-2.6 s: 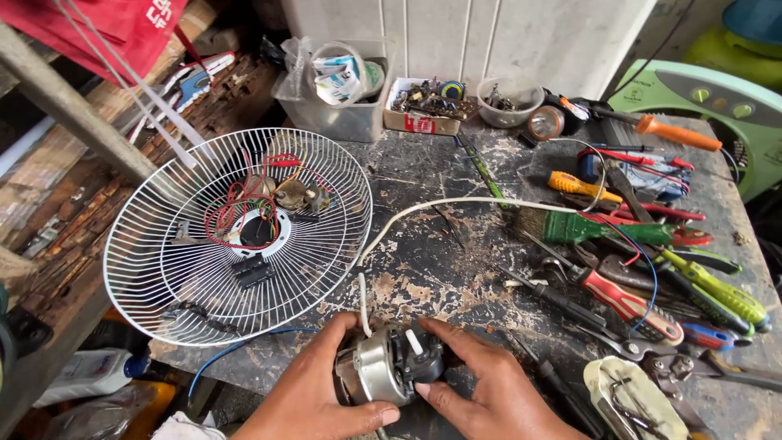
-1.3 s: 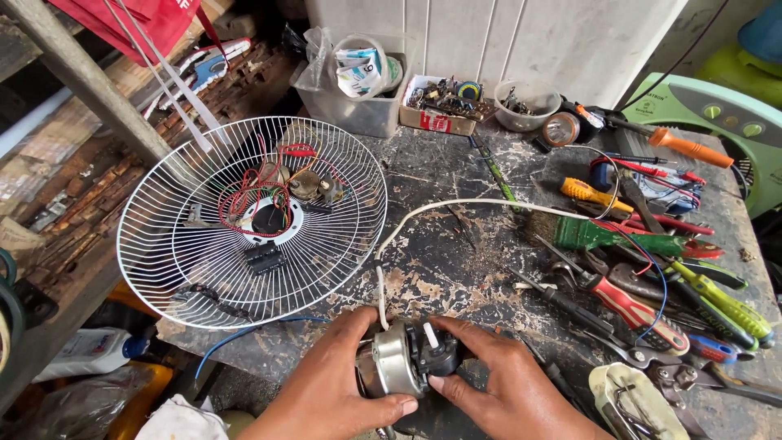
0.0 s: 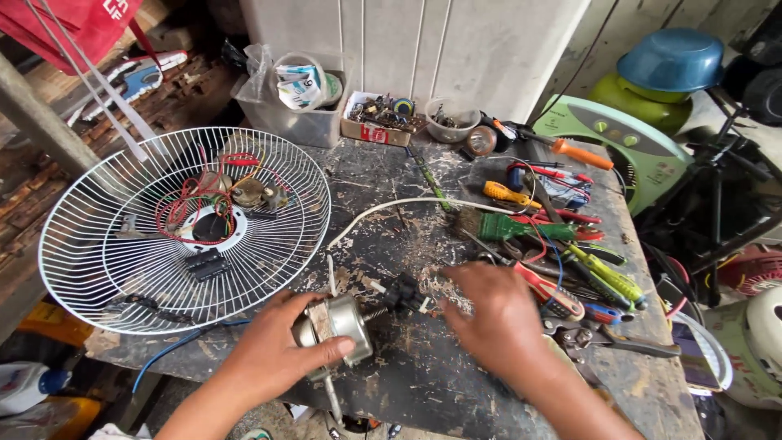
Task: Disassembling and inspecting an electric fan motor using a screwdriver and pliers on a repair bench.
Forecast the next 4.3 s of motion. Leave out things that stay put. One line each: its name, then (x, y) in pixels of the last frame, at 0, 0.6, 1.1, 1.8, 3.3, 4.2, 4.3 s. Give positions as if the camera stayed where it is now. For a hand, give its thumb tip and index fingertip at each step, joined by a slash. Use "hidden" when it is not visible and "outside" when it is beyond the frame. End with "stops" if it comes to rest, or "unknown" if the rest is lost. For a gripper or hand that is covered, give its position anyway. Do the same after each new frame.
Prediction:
black-handled screwdriver: hidden (494, 270) (414, 365) (395, 367) (387, 369) (394, 309) (396, 305)
left hand: (348, 343)/(328, 297) (339, 339)/(353, 291) (333, 357)/(349, 283) (322, 364)/(348, 286) (326, 377)/(341, 306) (334, 367)/(340, 306) (335, 363)/(340, 306)
right hand: (443, 302)/(443, 274) (508, 283)/(512, 290) (429, 372)/(422, 358) (416, 379)/(402, 357) (397, 377)/(398, 372) (394, 317)/(392, 320) (394, 320)/(390, 300)

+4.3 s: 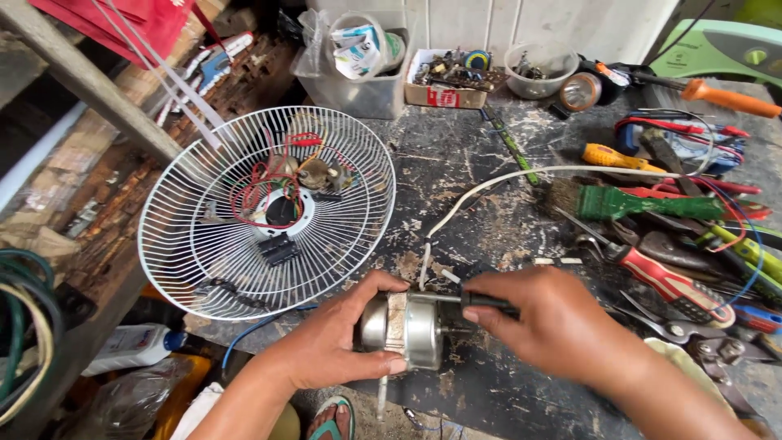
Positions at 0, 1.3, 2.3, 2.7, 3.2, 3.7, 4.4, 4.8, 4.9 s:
silver fan motor with white cord: (402, 330) (441, 350) (397, 394) (400, 391) (403, 336) stops
black-handled screwdriver: (470, 299) (534, 334) (475, 365) (493, 358) (620, 276) (660, 284) outside (760, 314) (730, 305)
left hand: (401, 362)/(407, 297) (377, 362)/(437, 366) (395, 436)/(393, 361) (399, 438)/(394, 356) (414, 382)/(396, 299) (412, 380)/(408, 298) (409, 375)/(406, 297) stops
right hand: (467, 317)/(463, 292) (533, 353)/(524, 329) (467, 378)/(461, 345) (487, 366)/(482, 335) (610, 287)/(615, 258) (663, 298)/(658, 261) outside outside (749, 328)/(721, 292)

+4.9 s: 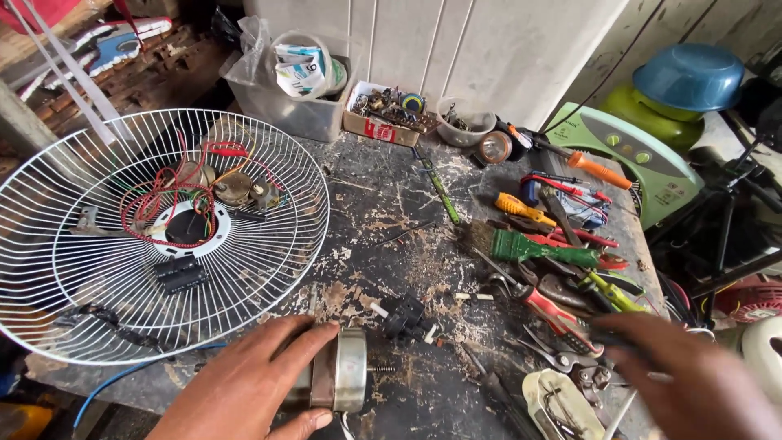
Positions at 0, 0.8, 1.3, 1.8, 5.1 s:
silver fan motor with white cord: (335, 370) (347, 367) (343, 363) (336, 356) (346, 350)
black-handled screwdriver: (605, 335) (522, 329) (478, 322) hidden hidden
round plastic tub of screws: (464, 122) (464, 122) (464, 122) (464, 122) (466, 279)
left hand: (330, 413)/(338, 324) (340, 422)/(342, 328) (337, 418)/(340, 320) (360, 355)/(351, 322) (352, 380)/(354, 329)
right hand: (617, 354)/(598, 324) (538, 339)/(511, 318) (477, 294)/(488, 295) (396, 330)/(394, 330) (492, 243)/(486, 246)

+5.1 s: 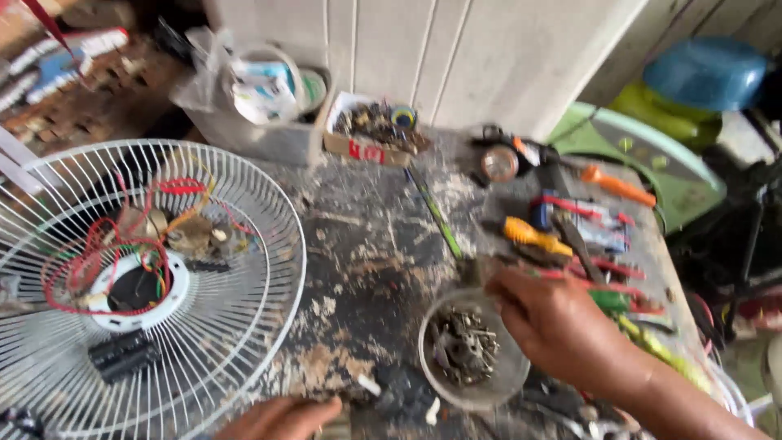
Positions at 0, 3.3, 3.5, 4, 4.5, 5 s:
silver fan motor with white cord: (332, 428) hidden outside outside stops
round plastic tub of screws: (472, 348) (448, 128) stops
small metal screw: hidden (507, 107) (486, 163) outside outside outside
left hand: outside/(342, 397) (340, 433)/(341, 383) outside/(307, 400) outside outside outside
right hand: (501, 301)/(493, 303) (507, 95)/(520, 106) (486, 200)/(482, 203) outside outside outside

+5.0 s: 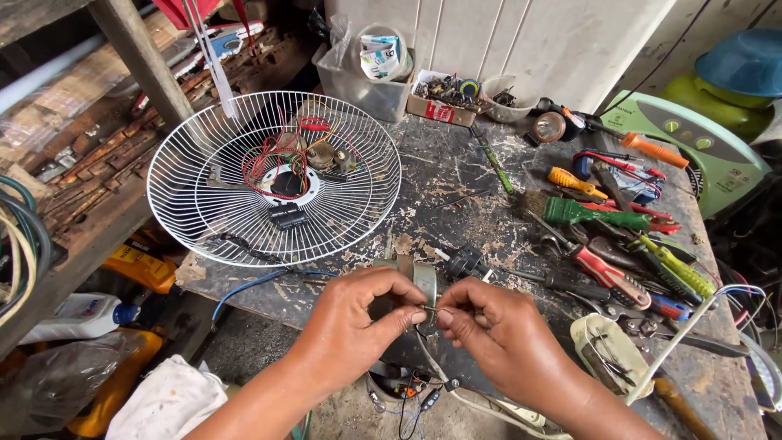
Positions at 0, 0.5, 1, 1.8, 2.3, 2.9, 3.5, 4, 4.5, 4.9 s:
black-handled screwdriver: (563, 285) (563, 285) (563, 285) (563, 285) (563, 285) (548, 280) (503, 306) (482, 313) stops
left hand: (426, 313)/(423, 308) (421, 302)/(393, 332) (425, 310)/(409, 329) (389, 312)/(391, 307) (389, 312)/(391, 310) (384, 315)/(390, 305) stops
right hand: (442, 315)/(439, 316) (441, 326)/(438, 319) (438, 327)/(433, 318) (431, 312)/(427, 309) (423, 312)/(416, 306) (535, 288)/(530, 271) (503, 312)/(487, 289) (480, 323)/(466, 298) stops

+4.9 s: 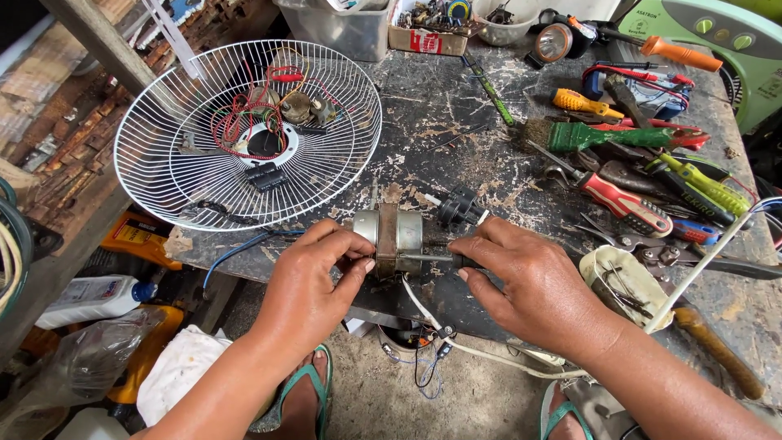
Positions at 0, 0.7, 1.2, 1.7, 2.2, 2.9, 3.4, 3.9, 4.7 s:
right hand: (465, 269)/(450, 246) (458, 271)/(455, 251) (450, 281)/(452, 260) (453, 265)/(450, 268) (450, 278)/(454, 260) (450, 273)/(452, 254) (449, 270)/(450, 256) (451, 268)/(449, 262) (448, 270)/(450, 268)

